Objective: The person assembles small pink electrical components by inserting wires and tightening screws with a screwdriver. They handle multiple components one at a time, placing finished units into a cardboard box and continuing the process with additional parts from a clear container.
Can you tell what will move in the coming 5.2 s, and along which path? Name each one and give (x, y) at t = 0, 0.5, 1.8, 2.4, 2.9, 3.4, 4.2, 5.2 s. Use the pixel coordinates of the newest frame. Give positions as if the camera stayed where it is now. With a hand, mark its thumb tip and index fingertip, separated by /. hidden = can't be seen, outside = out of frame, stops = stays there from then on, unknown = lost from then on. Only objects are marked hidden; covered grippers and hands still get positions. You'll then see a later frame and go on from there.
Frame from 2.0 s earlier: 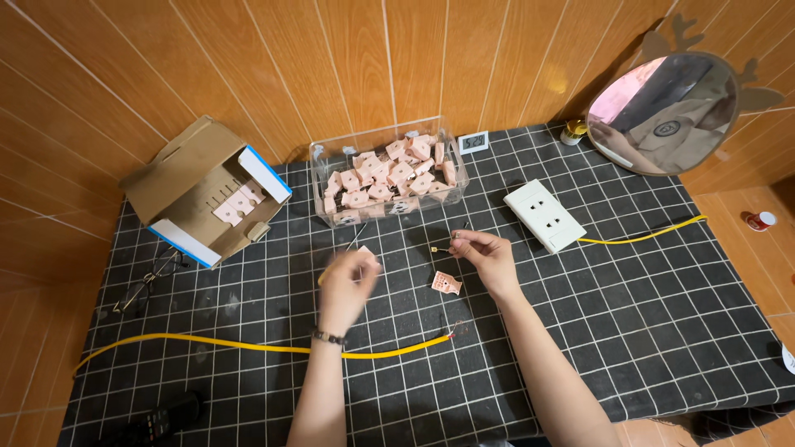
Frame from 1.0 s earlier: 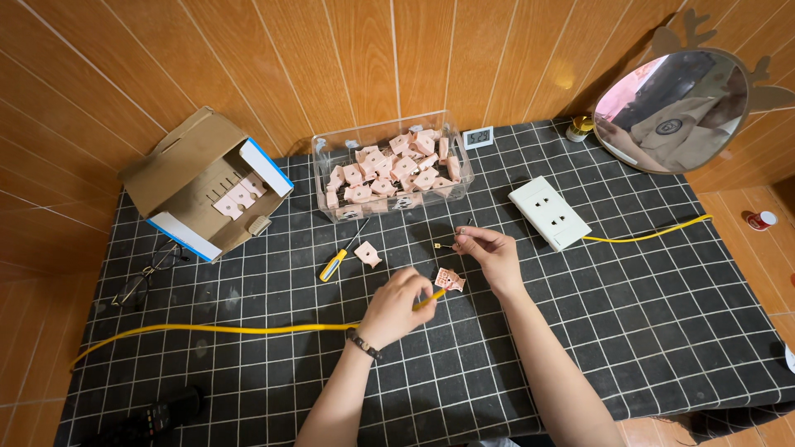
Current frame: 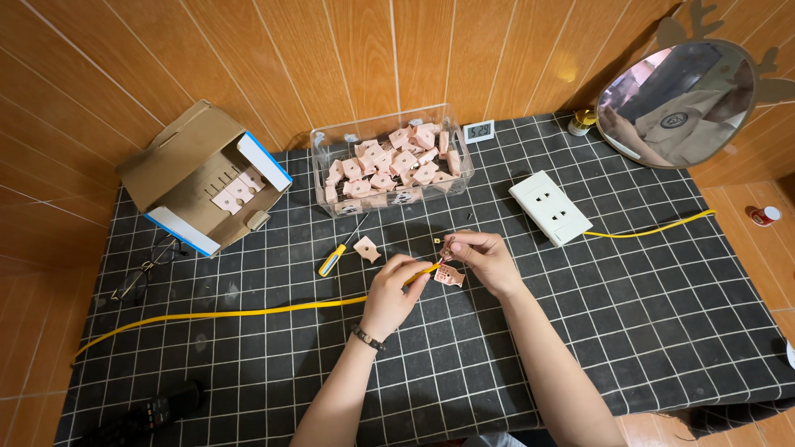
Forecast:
yellow-handled screwdriver: (342, 248) (342, 248) (338, 243) (391, 257) (390, 260) (393, 260) stops
left hand: (424, 272)/(430, 264) (428, 277)/(434, 269) (332, 253)/(336, 234) (389, 258)/(387, 251) (385, 256)/(383, 255) (387, 257)/(387, 260) (391, 261)/(391, 254) (397, 262)/(396, 259)

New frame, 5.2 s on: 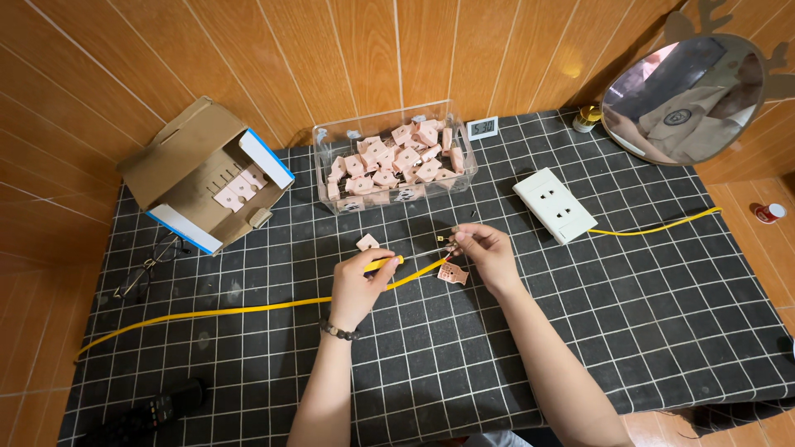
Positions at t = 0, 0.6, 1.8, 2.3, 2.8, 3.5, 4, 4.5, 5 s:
yellow-handled screwdriver: (399, 260) (398, 258) (405, 261) (345, 244) (341, 250) stops
left hand: (399, 261)/(397, 257) (396, 261)/(395, 254) (401, 267)/(411, 259) (345, 250)/(345, 238) (377, 255)/(380, 250) (432, 281)/(435, 271) stops
right hand: (455, 233)/(453, 228) (458, 234)/(453, 227) (455, 236)/(453, 231) (459, 233)/(454, 229) (459, 236)/(451, 232) (463, 226)/(454, 228) (454, 253)/(450, 249) (452, 250)/(449, 244) (450, 262)/(441, 251)

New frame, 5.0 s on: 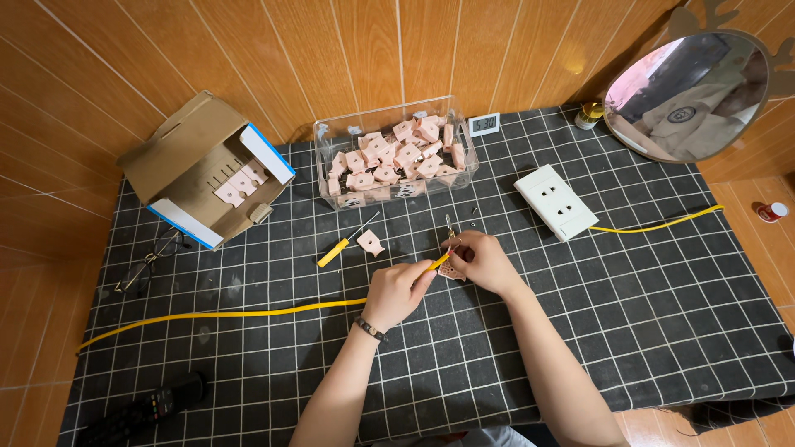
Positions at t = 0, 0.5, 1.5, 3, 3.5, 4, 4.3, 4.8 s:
small brass plug prong: hidden hidden (460, 226) (457, 236) (455, 242) (457, 234) stops
right hand: (452, 258)/(443, 247) (452, 259)/(451, 252) (468, 226)/(465, 222) (458, 243)/(457, 243) (453, 247)/(453, 250) (459, 233)/(462, 235) (456, 234)/(458, 235) (459, 232)/(457, 228)

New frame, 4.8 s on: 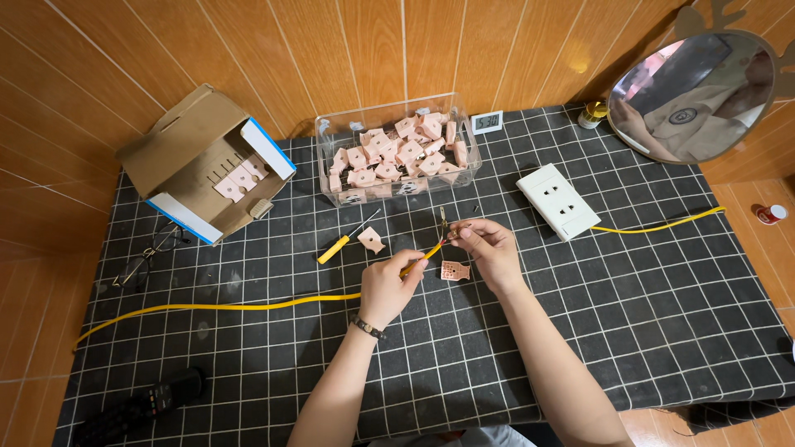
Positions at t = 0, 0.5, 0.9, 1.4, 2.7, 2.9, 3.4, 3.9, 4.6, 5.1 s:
yellow-handled screwdriver: (343, 241) (343, 241) (343, 241) (344, 242) (394, 253) (392, 251) (397, 250) stops
left hand: (423, 262)/(424, 257) (424, 263)/(424, 259) (424, 263)/(425, 259) (341, 254)/(337, 231) (387, 245)/(390, 252) (385, 244)/(388, 253) (393, 255)/(399, 248) (396, 251)/(392, 240) (391, 247)/(396, 239) (396, 252)/(408, 250)

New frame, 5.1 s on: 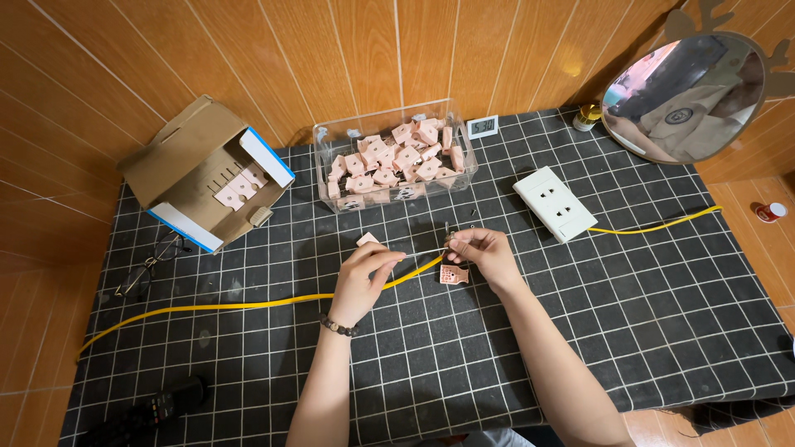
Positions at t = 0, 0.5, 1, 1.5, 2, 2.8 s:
yellow-handled screwdriver: (397, 257) (389, 250) (342, 245) stops
small brass plug prong: (447, 231) (444, 231) (439, 224) (446, 220) (432, 218) (449, 225)
small brass plug prong: (451, 241) (450, 241) (449, 234) (457, 230) (443, 221) (459, 230)
pink plug shell half with ribbed interior: (453, 274) (453, 274) (453, 274) (453, 274) (453, 275) (457, 231)
left hand: (392, 259)/(405, 256) (385, 251)/(391, 245) (342, 248)/(340, 240) (418, 268)/(422, 256) (411, 261)/(415, 248) (415, 266)/(431, 250)
right hand: (449, 242)/(449, 238) (451, 239)/(450, 236) (455, 233)/(452, 232) (464, 228)/(462, 225) (446, 290)/(444, 266) (450, 234)/(447, 218)

